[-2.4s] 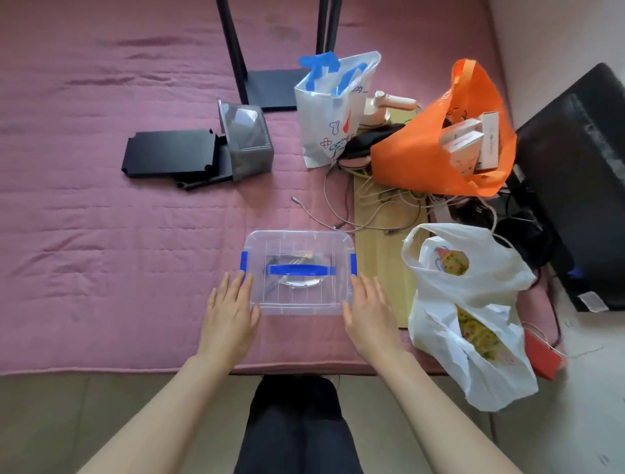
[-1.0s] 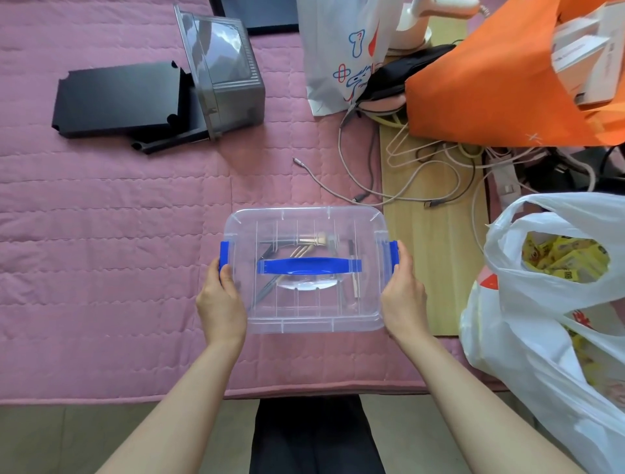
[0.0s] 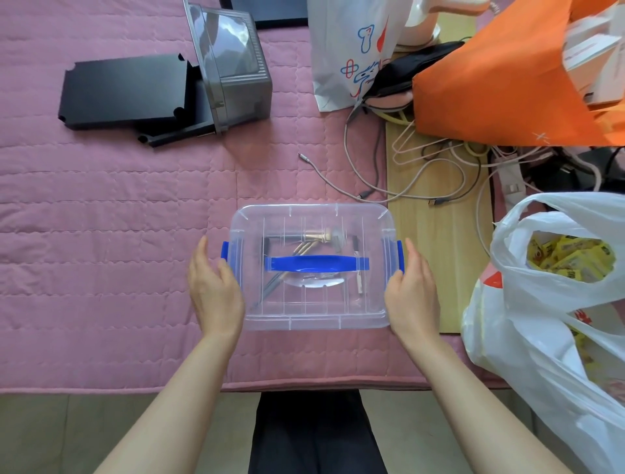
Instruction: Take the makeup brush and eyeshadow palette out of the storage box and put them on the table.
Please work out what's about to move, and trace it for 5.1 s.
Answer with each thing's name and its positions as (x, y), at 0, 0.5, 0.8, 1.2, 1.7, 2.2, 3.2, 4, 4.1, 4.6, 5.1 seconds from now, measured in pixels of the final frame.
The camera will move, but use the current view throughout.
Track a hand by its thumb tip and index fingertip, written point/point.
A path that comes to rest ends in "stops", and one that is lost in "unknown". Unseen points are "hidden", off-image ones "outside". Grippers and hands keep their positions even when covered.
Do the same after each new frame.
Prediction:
clear box lid with blue handle: (314, 264) (315, 264) (318, 262) (317, 207) (319, 143) (319, 175) stops
pair of gray and white makeup pencils: (356, 274) (356, 274) (356, 274) (356, 274) (356, 274) (356, 274) (356, 274) (356, 274) (356, 274) (356, 274) (347, 251)
left hand: (217, 261)/(202, 239) (304, 276)/(306, 250) (303, 269)/(306, 251) (305, 213)/(308, 195) (308, 151)/(305, 139) (304, 178)/(309, 170) (293, 205)/(298, 183) (281, 276)/(284, 272) (280, 275)/(284, 270) (271, 277)/(278, 275) (290, 262)/(273, 250)
right hand: (405, 271)/(410, 238) (335, 282)/(339, 244) (337, 275)/(338, 255) (341, 218)/(341, 199) (337, 145)/(337, 132) (335, 176)/(335, 167) (333, 213)/(338, 185) (330, 275)/(334, 262) (331, 272)/(335, 260) (337, 266)/(340, 255) (350, 268)/(346, 256)

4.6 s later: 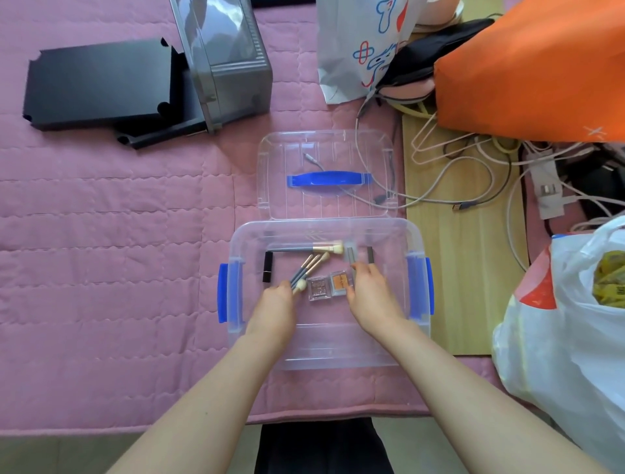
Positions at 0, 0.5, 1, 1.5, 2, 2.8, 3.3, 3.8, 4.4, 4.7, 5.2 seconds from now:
pink eyeshadow in clear square case: (319, 288) (319, 288) (319, 288) (319, 288) (319, 288) (326, 287) (329, 287) (324, 276) (318, 307) (304, 408) hidden
orange eyeshadow in clear square case: (341, 282) (341, 282) (341, 282) (341, 282) (341, 282) (340, 284) (343, 283) (348, 277) (385, 317) (407, 432) hidden
black lipstick tube: (268, 267) (272, 257) (291, 262) (311, 267) (309, 287) hidden hidden (307, 275) (288, 348) outside hidden
pair of gray and white makeup pencils: (361, 261) (363, 267) (361, 267) (365, 269) (362, 267) (359, 269) (351, 265) (360, 264) (419, 346) (463, 473) hidden
left hand: (277, 299)/(284, 295) (297, 279)/(278, 266) (283, 289)/(274, 274) (311, 271)/(309, 262) (314, 296)/(312, 300) (312, 283)/(307, 276) (321, 283)/(311, 278) (325, 273)/(317, 276) (316, 305)/(323, 293) (280, 417)/(291, 390) unknown
right hand: (352, 284)/(355, 270) (367, 285)/(361, 270) (360, 287)/(358, 263) (357, 275)/(353, 275) (363, 285)/(378, 261) (360, 279)/(363, 247) (350, 283)/(357, 267) (342, 276)/(356, 268) (392, 298)/(384, 299) (417, 389)/(399, 384) unknown

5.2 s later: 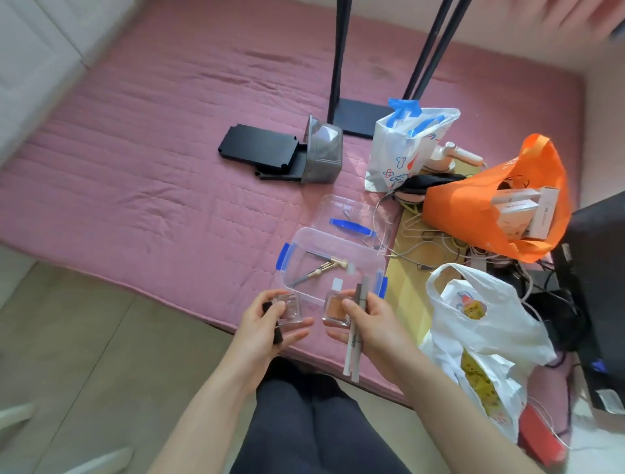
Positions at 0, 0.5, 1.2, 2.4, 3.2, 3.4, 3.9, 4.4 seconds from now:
pink eyeshadow in clear square case: (287, 309) (211, 389) outside outside outside outside outside outside
orange eyeshadow in clear square case: (337, 309) (252, 376) outside outside outside outside outside outside
black lipstick tube: (273, 324) (199, 419) outside outside outside outside outside outside
pair of gray and white makeup pencils: (355, 331) (284, 386) outside outside outside outside outside outside
left hand: (283, 303)/(294, 297) (210, 386)/(210, 362) outside outside outside outside outside outside
right hand: (344, 300)/(337, 298) (260, 358)/(250, 358) outside outside outside outside outside outside

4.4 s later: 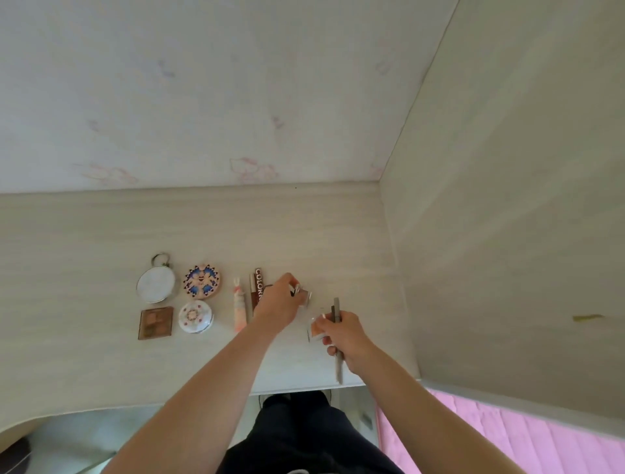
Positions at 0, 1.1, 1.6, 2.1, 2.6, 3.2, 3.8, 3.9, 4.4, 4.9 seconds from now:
pink eyeshadow in clear square case: (304, 297) (315, 290) hidden hidden hidden (313, 291) (313, 291) (313, 291) (313, 291) hidden
orange eyeshadow in clear square case: (318, 327) (319, 314) (317, 311) (316, 309) (314, 307) (314, 307) (314, 307) (314, 307) (314, 307) hidden
black lipstick tube: (293, 291) hidden (284, 275) (285, 279) (288, 277) (289, 284) (289, 284) (289, 284) (289, 284) hidden
pair of gray and white makeup pencils: (338, 339) (339, 309) (309, 311) (299, 312) (290, 315) (290, 315) (290, 315) (290, 315) (290, 315) hidden
left hand: (305, 291)/(299, 291) (316, 284)/(298, 280) (285, 279)/(289, 269) (288, 281)/(288, 270) (284, 277)/(286, 265) (277, 287)/(285, 282) (295, 394)/(313, 363) (300, 417)/(322, 390) outside outside
right hand: (317, 320)/(319, 324) (327, 306)/(332, 309) (310, 302)/(302, 294) (304, 293)/(302, 293) (309, 295)/(306, 287) (322, 307)/(324, 305) (316, 423)/(342, 402) (321, 451)/(352, 431) outside outside

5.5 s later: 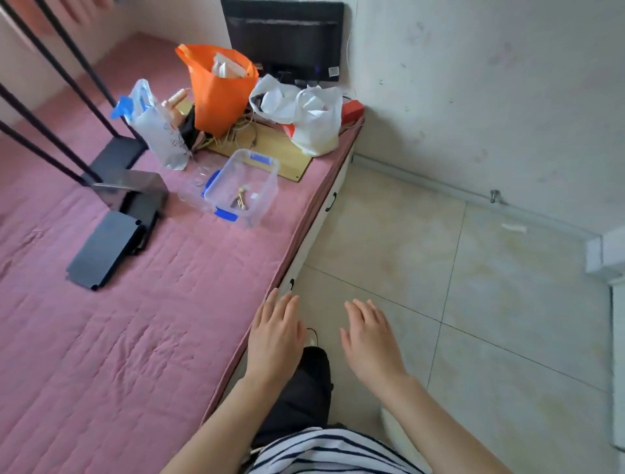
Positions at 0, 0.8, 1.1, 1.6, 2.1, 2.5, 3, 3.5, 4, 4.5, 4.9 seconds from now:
bunch of two slim gray makeup brushes: (241, 202) (241, 202) (241, 202) (241, 202) (241, 202) (241, 202) (241, 202) (243, 202) (252, 204) (253, 199) (255, 206)
left hand: (295, 328)/(293, 303) (308, 189)/(305, 176) (322, 176)/(314, 163) (299, 173)/(290, 167) (250, 172)/(247, 174) (238, 186)/(238, 190) (242, 207)/(242, 208) (241, 209)/(243, 208) (235, 201)/(233, 200) (238, 200)/(237, 200) (240, 207)/(241, 207)
right hand: (341, 324)/(349, 297) (341, 185)/(344, 171) (342, 148)/(337, 138) (319, 144)/(309, 138) (268, 153)/(266, 153) (251, 177)/(251, 177) (244, 188)/(246, 190) (241, 194)/(245, 195) (247, 191)/(247, 190) (248, 192)/(247, 191) (246, 202)/(247, 203)

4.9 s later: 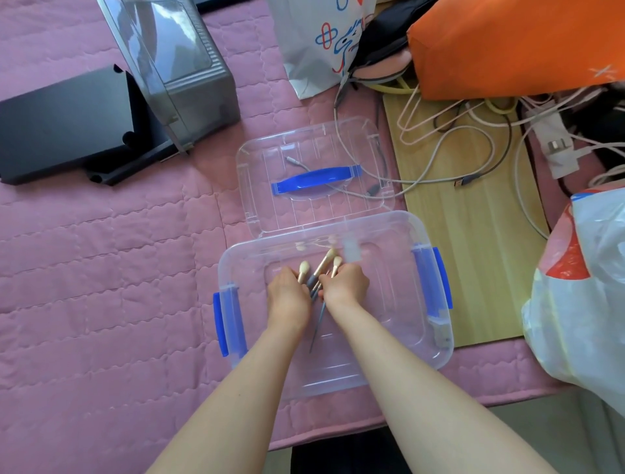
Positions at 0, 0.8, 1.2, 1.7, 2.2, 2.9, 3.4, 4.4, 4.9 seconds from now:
bunch of three gray makeup brushes: (306, 283) (307, 284) (307, 285) (310, 290) (293, 361) outside hidden hidden hidden
bunch of two slim gray makeup brushes: (325, 298) (338, 297) (340, 295) (347, 295) (380, 335) outside hidden hidden hidden
left hand: (296, 284)/(299, 285) (303, 287)/(300, 288) (303, 291)/(297, 286) (310, 297)/(306, 295) (318, 341)/(326, 358) outside unknown
right hand: (320, 276)/(320, 279) (355, 269)/(356, 264) (340, 283)/(336, 279) (351, 273)/(342, 268) (375, 317)/(356, 300) outside unknown

